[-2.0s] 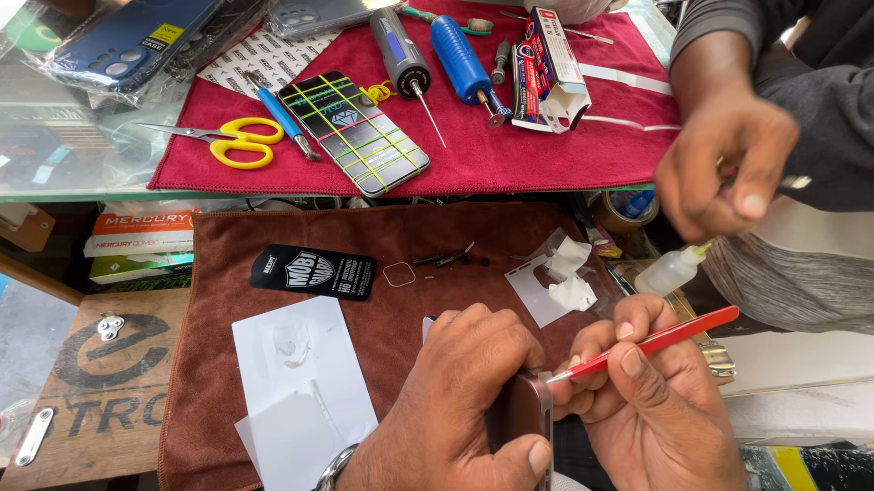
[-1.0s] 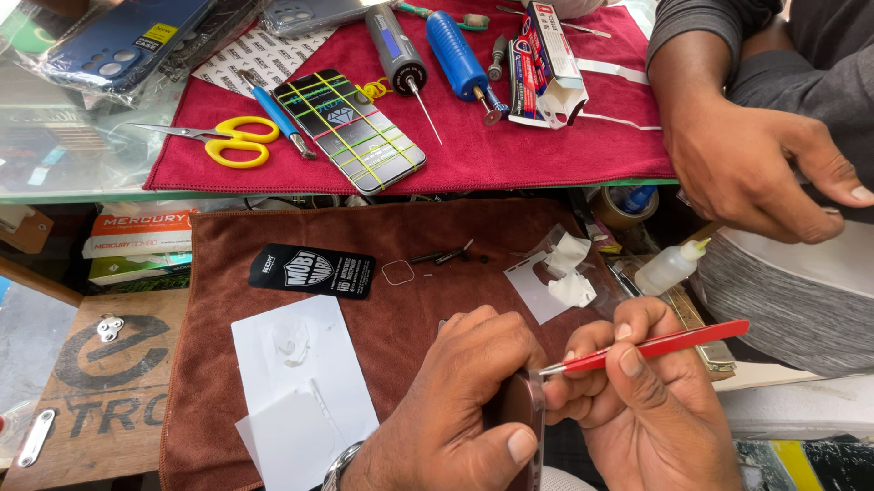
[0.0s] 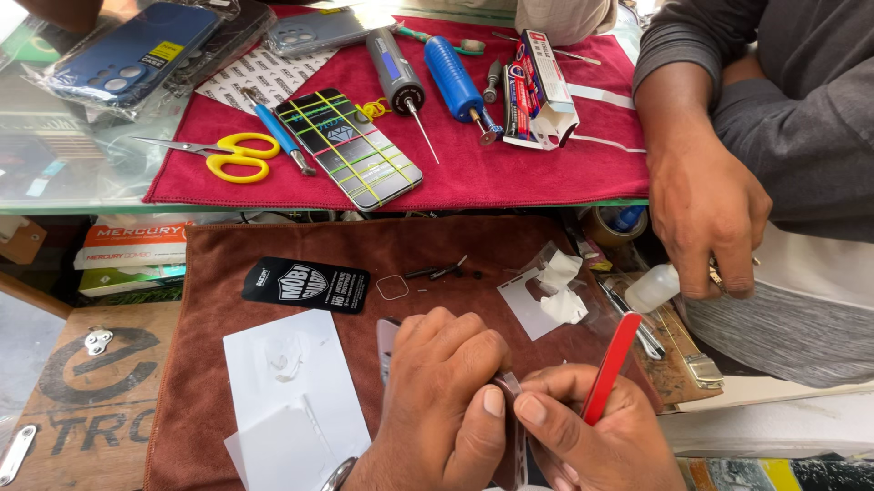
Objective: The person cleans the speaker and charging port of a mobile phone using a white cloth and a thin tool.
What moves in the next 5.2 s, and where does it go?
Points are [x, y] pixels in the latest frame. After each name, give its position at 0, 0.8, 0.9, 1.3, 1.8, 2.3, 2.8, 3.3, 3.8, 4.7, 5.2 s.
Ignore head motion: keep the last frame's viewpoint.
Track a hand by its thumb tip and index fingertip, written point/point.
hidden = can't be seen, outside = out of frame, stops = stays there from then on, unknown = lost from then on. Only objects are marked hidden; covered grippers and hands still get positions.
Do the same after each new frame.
rose-brown smartphone: [505, 402] [492, 398] [494, 398] [505, 404] [512, 361] [494, 368] [495, 373] [490, 369] [494, 368] [495, 366] [499, 377]
red tweezers: [610, 371] [608, 368] [602, 363] [588, 367] [614, 412] [690, 388] [664, 376] [663, 380] [666, 383] [671, 368] [654, 382]
left hand: [506, 391]/[500, 380] [515, 393]/[497, 386] [515, 398]/[495, 387] [491, 362]/[495, 352] [458, 331]/[484, 321] [482, 363]/[469, 317] [482, 365]/[473, 318] [487, 368]/[471, 318] [497, 371]/[471, 316] [501, 372]/[473, 319] [546, 422]/[486, 340]
right hand: [540, 402]/[529, 412] [547, 388]/[529, 405] [542, 374]/[540, 408] [574, 345]/[526, 375] [521, 392]/[535, 364] [713, 344]/[641, 377] [632, 379]/[624, 358] [617, 380]/[617, 361] [629, 377]/[631, 370] [622, 367]/[623, 362] [560, 411]/[546, 393]

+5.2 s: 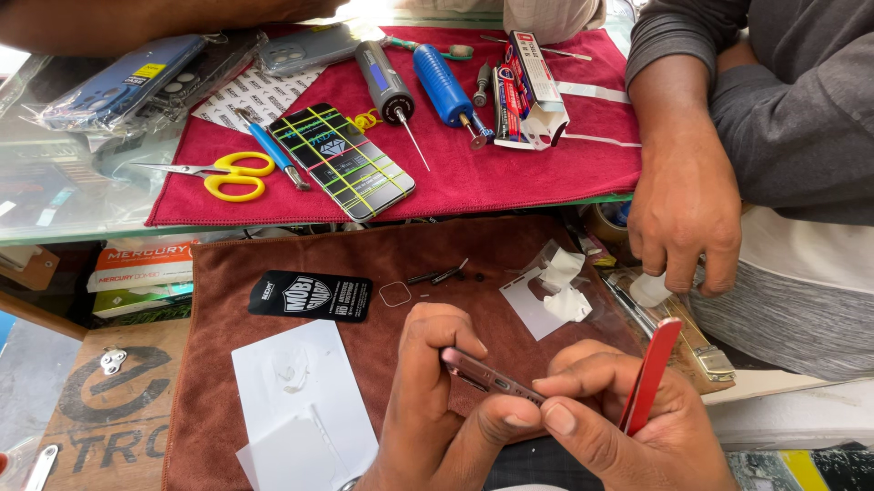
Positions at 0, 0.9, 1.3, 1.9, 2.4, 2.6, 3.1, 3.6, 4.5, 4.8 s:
rose-brown smartphone: [494, 382] [511, 398] [493, 404] [473, 397] [447, 358] [442, 390] [426, 391] [463, 392] [495, 348] [533, 397]
red tweezers: [649, 379] [619, 461] [614, 425] [608, 387] [530, 331] stops
left hand: [536, 424]/[478, 346] [500, 412]/[485, 365] [495, 408]/[470, 358] [454, 398]/[453, 349] [440, 379]/[412, 339] [405, 382]/[404, 354] [353, 351]/[416, 353] [403, 335]/[443, 349] [420, 325]/[463, 325] [501, 359]/[514, 344]
right hand: [559, 413]/[545, 395] [538, 420]/[549, 384] [532, 466]/[525, 419] [576, 376]/[550, 352] [547, 381]/[523, 359] [510, 461]/[494, 404] [473, 438]/[462, 413] [491, 404]/[498, 407] [527, 343]/[510, 322] [532, 373]/[511, 358]

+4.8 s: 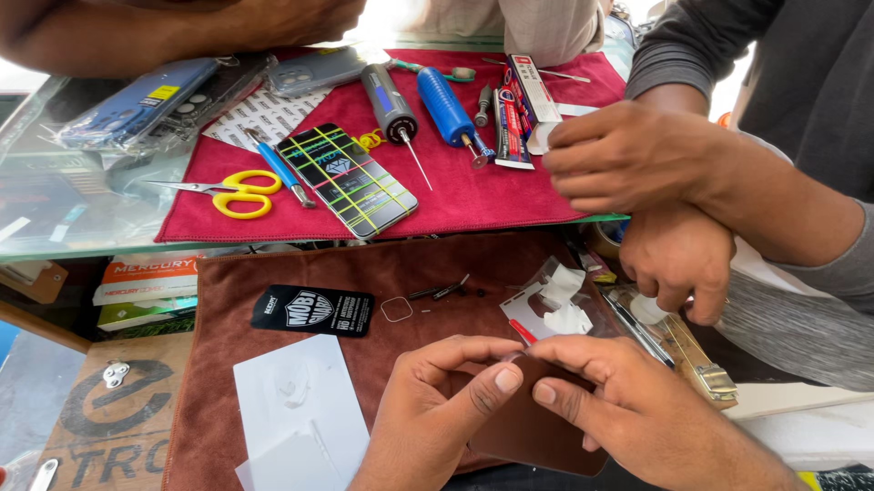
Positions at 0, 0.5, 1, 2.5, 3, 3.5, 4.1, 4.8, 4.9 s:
rose-brown smartphone: [535, 413] [527, 377] [474, 365] [526, 370] [519, 428] [549, 452] [557, 473] stops
red tweezers: [524, 334] [524, 334] [524, 334] [524, 334] [538, 354] [708, 323] [708, 488] outside outside
left hand: [504, 374]/[518, 359] [498, 356]/[491, 306] [403, 316]/[428, 304] [523, 378]/[519, 349] [555, 476]/[496, 408] outside/[531, 418] outside/[539, 443] outside/[533, 448] outside/[535, 444]
right hand: [535, 389]/[514, 373] [550, 348]/[534, 331] [579, 355]/[518, 359] [675, 347]/[614, 322] [549, 380]/[562, 374] [689, 333]/[683, 287] outside/[732, 463] outside/[731, 478] outside/[727, 480]

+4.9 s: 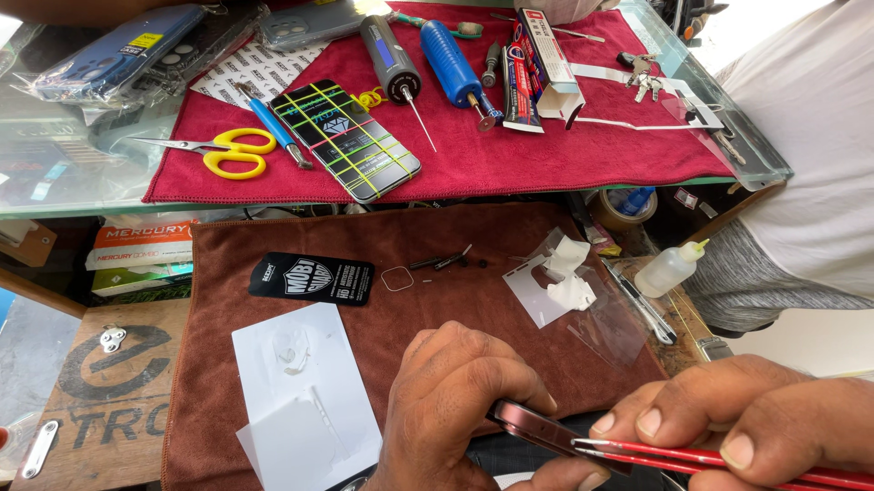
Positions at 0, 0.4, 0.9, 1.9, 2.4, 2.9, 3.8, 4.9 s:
rose-brown smartphone: [554, 435] [553, 432] [548, 432] [551, 436] [555, 441] [551, 437] [493, 394] [500, 407]
red tweezers: [713, 462] [710, 461] [646, 472] [624, 473] [630, 477] [616, 475] [560, 331] [522, 353]
silver utility knife: [640, 303] [640, 303] [640, 303] [640, 303] [640, 303] [640, 303] [640, 303] [617, 315]
left hand: [603, 475]/[537, 411] [596, 470]/[532, 407] [598, 452]/[533, 411] [604, 452]/[539, 415] [587, 448]/[540, 419] [589, 449]/[531, 416] [551, 410]/[466, 372] [600, 399]/[450, 361]
right hand: outside/[737, 448] [718, 483]/[716, 446] outside/[708, 479] outside/[672, 486] outside/[654, 490] outside/[665, 484] [545, 349]/[553, 329] [600, 281]/[611, 267]

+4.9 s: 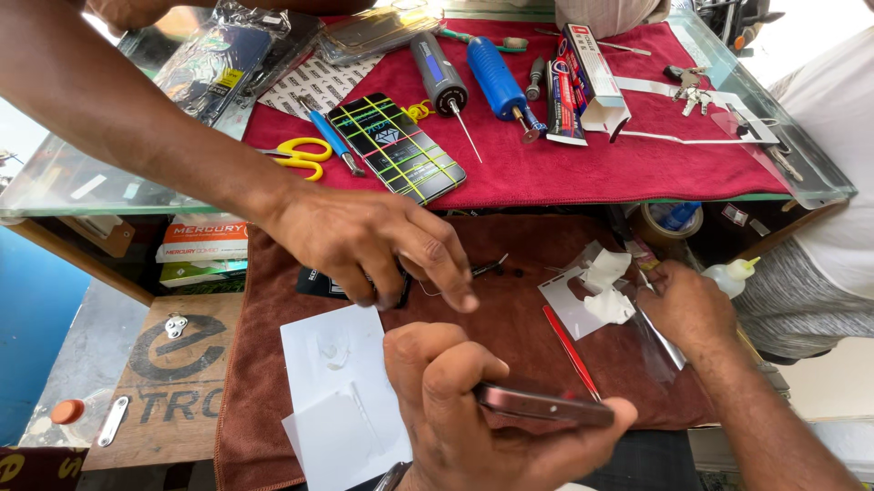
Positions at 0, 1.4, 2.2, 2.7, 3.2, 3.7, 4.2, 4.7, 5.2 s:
rose-brown smartphone: [544, 404] [444, 394] [482, 399] [502, 420] [559, 450] [508, 408] [476, 344] [482, 353] [486, 351]
silver utility knife: [660, 327] [599, 274] [669, 275] [620, 404] [670, 410] [658, 359] [649, 340] [664, 379] [601, 424]
left hand: [643, 404]/[497, 356] [320, 336]/[348, 283] [616, 417]/[480, 342] [639, 442]/[514, 367] [598, 443]/[620, 378] outside/[554, 328] [464, 411]/[505, 288] [469, 424]/[507, 290] [479, 362]/[506, 295]
right hand: [641, 293]/[653, 279] [611, 285]/[608, 271] [689, 239]/[678, 220] [609, 428]/[623, 409] [603, 402]/[636, 392] [593, 308]/[596, 303] [603, 334]/[590, 349] [619, 357]/[610, 333] [570, 402]/[581, 385]

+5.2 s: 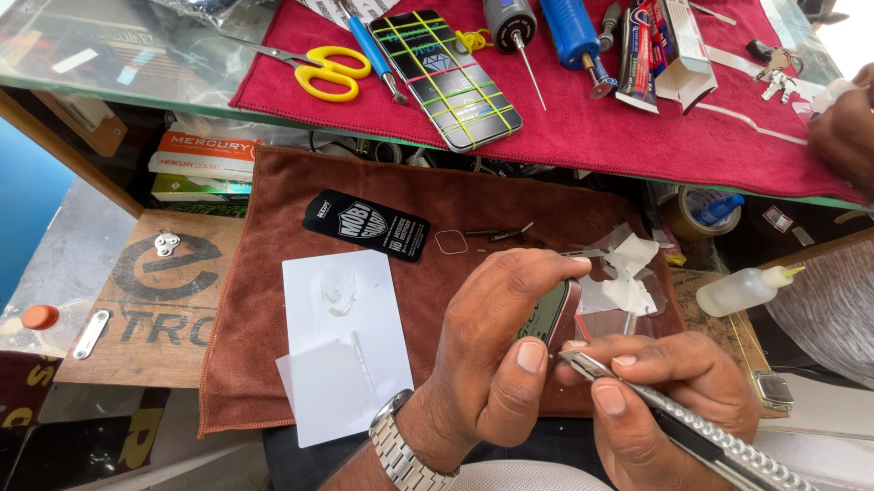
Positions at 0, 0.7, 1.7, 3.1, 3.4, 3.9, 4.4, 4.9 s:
rose-brown smartphone: [549, 321] [545, 302] [547, 301] [502, 287] [502, 284] [486, 289] [499, 302] [512, 308]
silver utility knife: [683, 426] [672, 410] [696, 403] [638, 297] [701, 285] [640, 294] stops
left hand: [546, 331]/[578, 258] [547, 315]/[571, 249] [550, 313]/[568, 245] [484, 278]/[524, 244] [482, 273]/[522, 240] [429, 254]/[501, 228] [408, 240]/[501, 224] [404, 233]/[504, 208]
right hand: [613, 390]/[629, 374] [596, 376]/[618, 360] [608, 360]/[613, 345] [611, 292]/[599, 260] [667, 265]/[653, 283] [660, 290]/[667, 292] [646, 352]/[647, 308] [521, 395]/[559, 314]

